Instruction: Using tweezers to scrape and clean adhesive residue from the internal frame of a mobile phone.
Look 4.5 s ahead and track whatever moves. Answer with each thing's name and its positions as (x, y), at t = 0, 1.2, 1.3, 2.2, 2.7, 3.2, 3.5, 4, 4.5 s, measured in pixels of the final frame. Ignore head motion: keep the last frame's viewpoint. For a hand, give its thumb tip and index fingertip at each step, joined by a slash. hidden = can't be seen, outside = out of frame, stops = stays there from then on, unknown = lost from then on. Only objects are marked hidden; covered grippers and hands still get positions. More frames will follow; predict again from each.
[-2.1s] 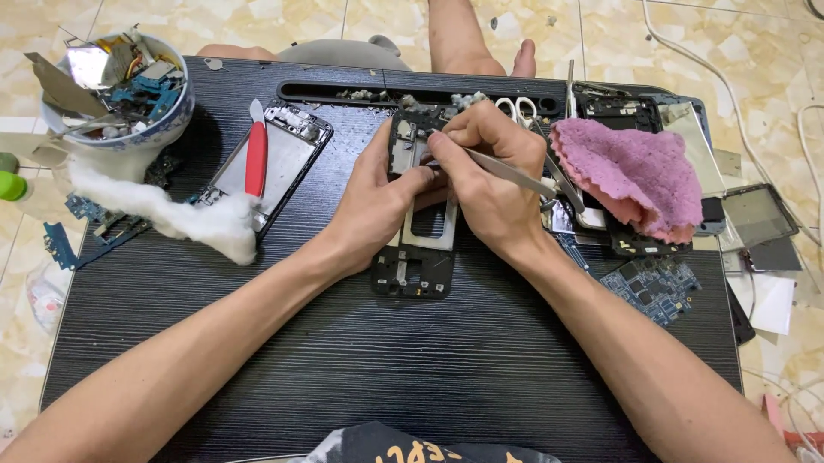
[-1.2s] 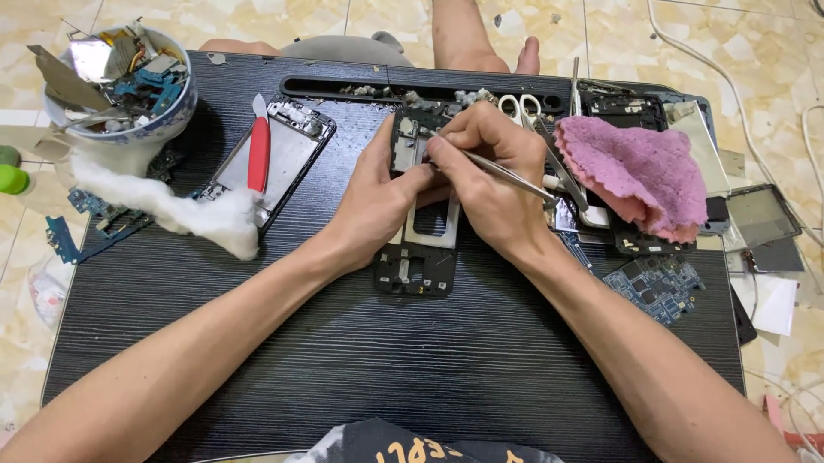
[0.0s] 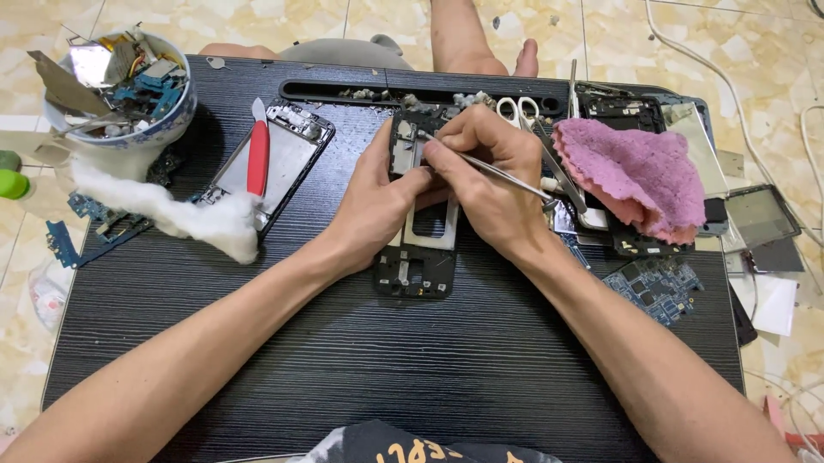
black and silver phone frame: (420, 206) (422, 195) (419, 194) (406, 180) (398, 168) (399, 175) (398, 174) (409, 174) (394, 156)
metal tweezers: (485, 166) (477, 179) (469, 182) (511, 120) (523, 125) (523, 127) (521, 125) (527, 121) (528, 124)
left hand: (433, 173)/(440, 131) (413, 126)/(428, 131) (414, 134)/(425, 134) (404, 96)/(427, 67) (426, 187)/(409, 117) (428, 190)/(415, 127) (428, 192)/(402, 143) (438, 195)/(422, 137) (428, 175)/(408, 119)
right hand: (434, 141)/(448, 155) (417, 159)/(432, 155) (410, 170)/(428, 156) (476, 119)/(492, 115) (497, 113)/(504, 122) (498, 113)/(506, 122) (494, 114)/(501, 121) (510, 105)/(510, 120) (506, 110)/(504, 120)

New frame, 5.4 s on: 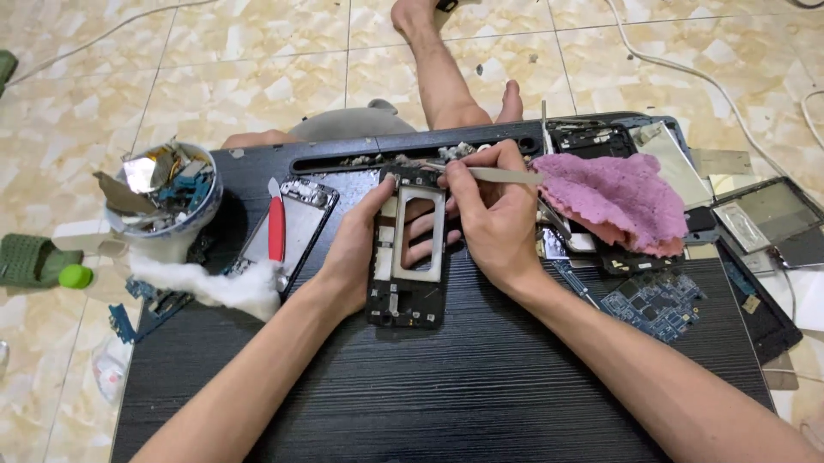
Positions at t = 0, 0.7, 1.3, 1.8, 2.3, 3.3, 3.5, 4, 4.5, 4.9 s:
metal tweezers: (484, 172) (482, 172) (493, 170) (457, 178) (457, 190) (456, 202) (454, 202) (445, 204) (451, 198) (451, 199)
left hand: (388, 178)/(438, 187) (392, 182)/(434, 195) (405, 170)/(453, 191) (401, 184)/(430, 200) (405, 185)/(430, 186) (399, 186)/(414, 187) (398, 188)/(418, 187) stops
right hand: (450, 164)/(461, 164) (450, 166)/(460, 163) (458, 168)/(476, 161) (424, 181)/(445, 170) (414, 181)/(435, 184) (423, 194)/(425, 187) (419, 193)/(423, 189) (406, 191)/(415, 198) (407, 188)/(422, 191) (406, 186)/(421, 190)

